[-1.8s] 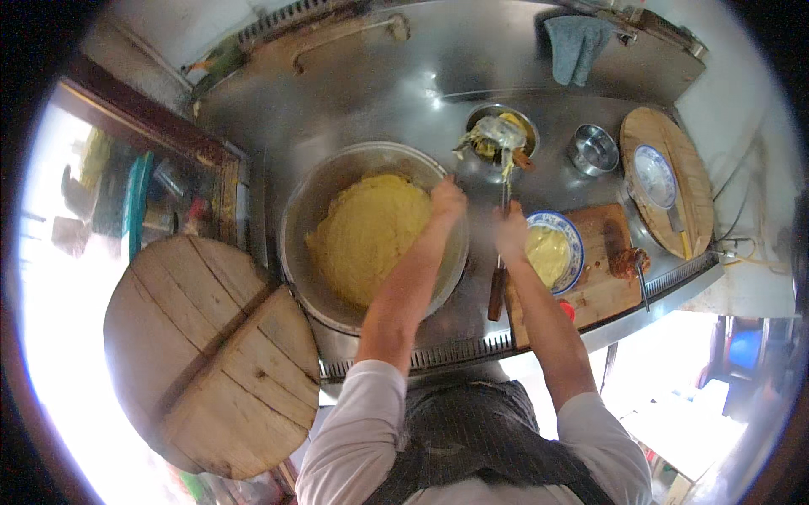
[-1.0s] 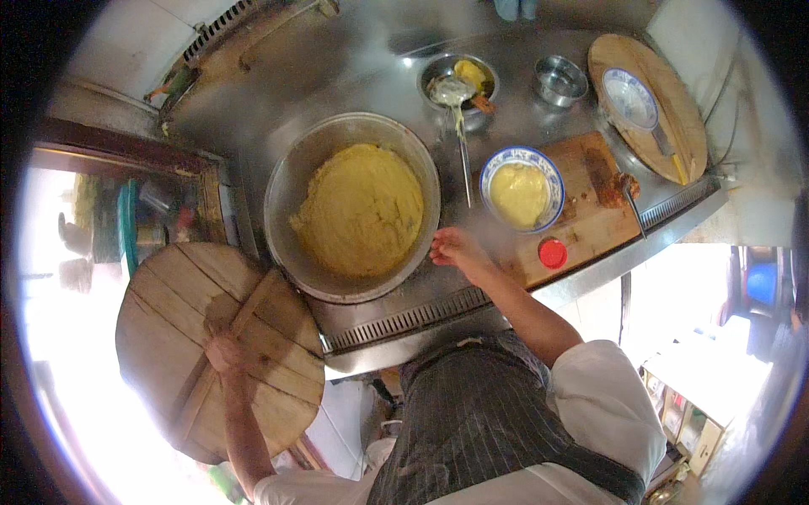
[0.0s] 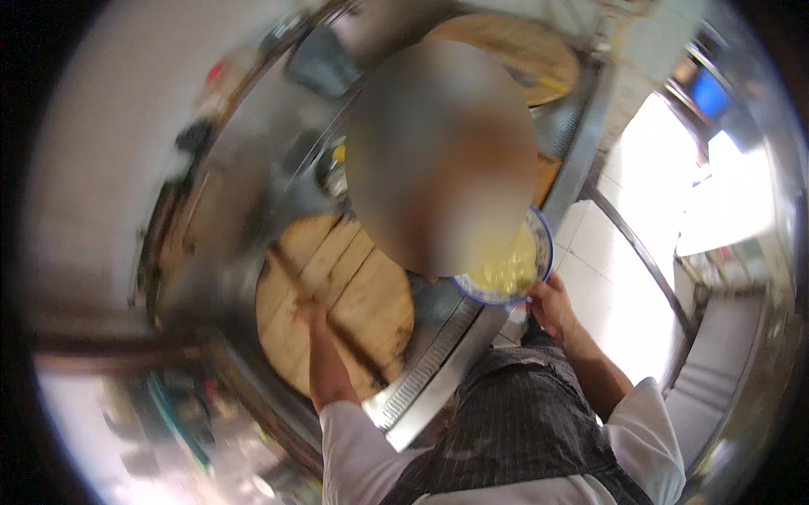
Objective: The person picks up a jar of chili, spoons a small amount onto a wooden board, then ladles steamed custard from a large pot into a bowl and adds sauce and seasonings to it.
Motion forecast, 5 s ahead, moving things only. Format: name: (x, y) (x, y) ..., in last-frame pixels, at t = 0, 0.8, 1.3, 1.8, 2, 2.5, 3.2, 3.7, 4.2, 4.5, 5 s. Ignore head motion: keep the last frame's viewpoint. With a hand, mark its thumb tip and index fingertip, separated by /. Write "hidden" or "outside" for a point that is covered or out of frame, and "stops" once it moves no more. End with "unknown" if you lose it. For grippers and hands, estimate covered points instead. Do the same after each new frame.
blue-and-white bowl of custard: (503, 256) (735, 416) hidden hidden hidden hidden hidden hidden hidden hidden hidden
left hand: (326, 290)/(311, 290) (732, 378)/(724, 381) unknown
right hand: (536, 284)/(535, 265) (718, 438)/(721, 425) unknown

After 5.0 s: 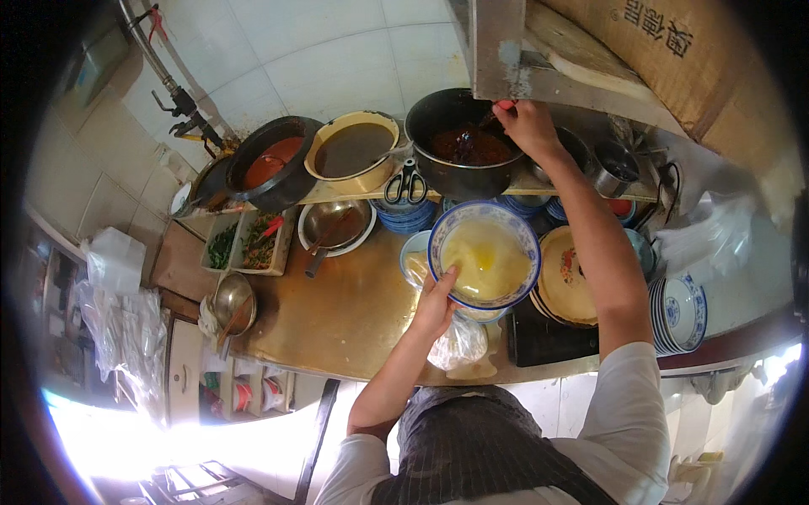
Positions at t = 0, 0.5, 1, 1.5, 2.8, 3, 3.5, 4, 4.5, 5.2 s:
blue-and-white bowl of custard: (484, 255) (463, 258) (444, 236) (430, 234) (427, 240) (425, 265) (406, 294) (395, 303) (398, 303) (448, 315)
red-handled chili ladle: (484, 124) (499, 144) (486, 121) (479, 247) (499, 148) stops
yellow floral enamel lid: (573, 274) (573, 274) (573, 274) (573, 274) (573, 274) (581, 274) (584, 225) (589, 220) stops
green-handled soup ladle: hidden hidden hidden hidden hidden hidden (488, 243) (488, 243) (494, 214) (605, 326)
left hand: (450, 268)/(453, 257) (431, 272)/(435, 265) (410, 253)/(419, 242) (391, 246)/(411, 240) (384, 255)/(400, 247) (378, 280)/(391, 270) (362, 313)/(374, 300) (357, 320)/(368, 307) (361, 320)/(375, 309) (406, 318)/(419, 309)
right hand: (498, 108)/(498, 102) (507, 130)/(504, 132) (544, 88)/(539, 102) (514, 276)/(517, 246) (530, 198)/(537, 185) (578, 266)/(587, 251) (576, 222)/(582, 208) (498, 266)/(506, 248) (504, 209)/(507, 209) (627, 358)/(628, 346)

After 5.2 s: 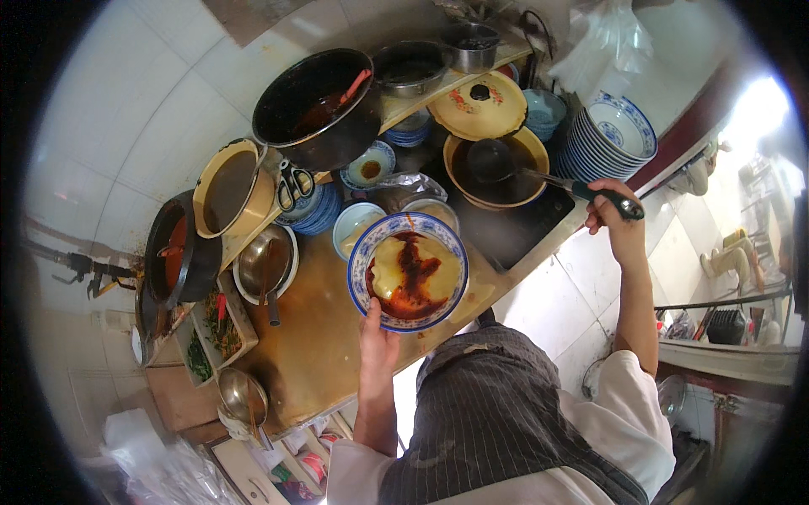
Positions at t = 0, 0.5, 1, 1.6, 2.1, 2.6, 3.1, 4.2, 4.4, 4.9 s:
blue-and-white bowl of custard: (407, 271) (440, 255) (470, 239) (483, 202) (481, 198) (473, 205) (460, 220) (467, 206) (457, 209) (432, 210)
green-handled soup ladle: (554, 181) (546, 194) (575, 169) (591, 197) (578, 206) (586, 178) (567, 180) (561, 203) (567, 220) (598, 233)
left hand: (373, 301)/(379, 284) (403, 278)/(410, 264) (438, 258)/(440, 243) (453, 215)/(458, 204) (448, 210)/(453, 199) (438, 220)/(447, 212) (427, 236)/(431, 224) (432, 220)/(440, 208) (421, 224)/(431, 214) (398, 230)/(406, 220)
right hand: (596, 197)/(590, 186) (569, 205)/(566, 198) (622, 163)/(613, 161) (650, 208)/(641, 195) (616, 277)/(616, 265) (614, 209)/(612, 194) (591, 185)/(586, 180) (599, 264)/(599, 244) (591, 289)/(587, 270) (597, 287)/(593, 269)

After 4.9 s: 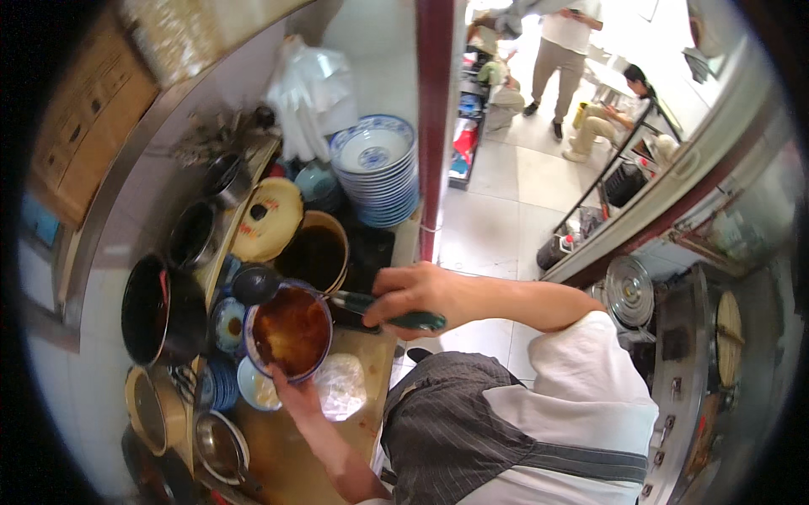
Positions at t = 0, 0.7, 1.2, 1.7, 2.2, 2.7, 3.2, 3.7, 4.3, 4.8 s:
blue-and-white bowl of custard: (288, 331) (280, 393) (274, 415) (275, 441) (290, 488) (305, 497) (313, 497) stops
yellow floral enamel lid: (267, 218) (267, 218) (267, 218) (271, 225) (298, 255) stops
green-handled soup ladle: (335, 299) (251, 305) (252, 328) (252, 328) (252, 328) (252, 328) (252, 328) (252, 328) (252, 328) hidden
left hand: (270, 368)/(275, 354) (282, 427)/(281, 411) (286, 452)/(285, 437) (298, 477)/(293, 462) outside/(304, 497) outside/(316, 503) outside outside outside outside
right hand: (395, 322)/(370, 318) (276, 287)/(272, 280) (275, 322)/(275, 323) (267, 226)/(260, 220) (296, 245)/(290, 244) (352, 284)/(340, 281) (351, 285)/(343, 283) (371, 269)/(360, 257) (405, 310)/(376, 289) (325, 415)/(315, 418)

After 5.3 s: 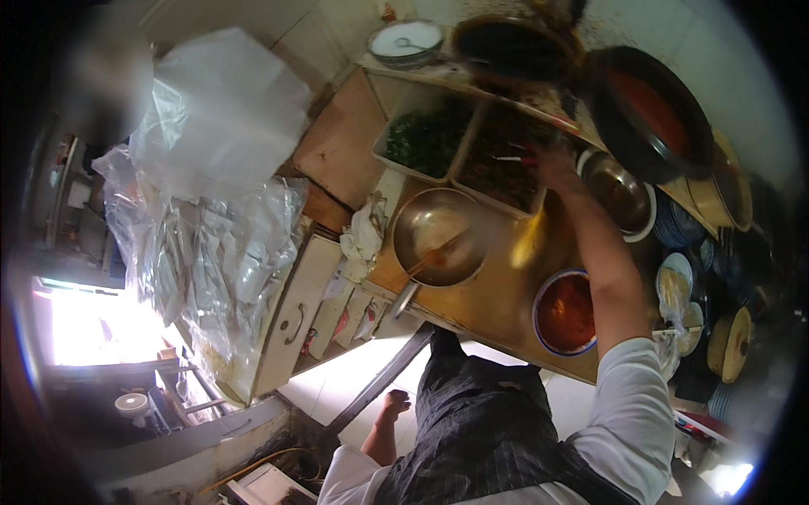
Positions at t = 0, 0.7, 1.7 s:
red-handled metal tongs: (521, 158) (451, 127) (570, 239)
left hand: (404, 391)/(407, 392) (386, 356)/(386, 353) (397, 349)/(396, 343)
right hand: (537, 173)/(539, 150) (456, 133)/(475, 137) (598, 275)/(609, 269)

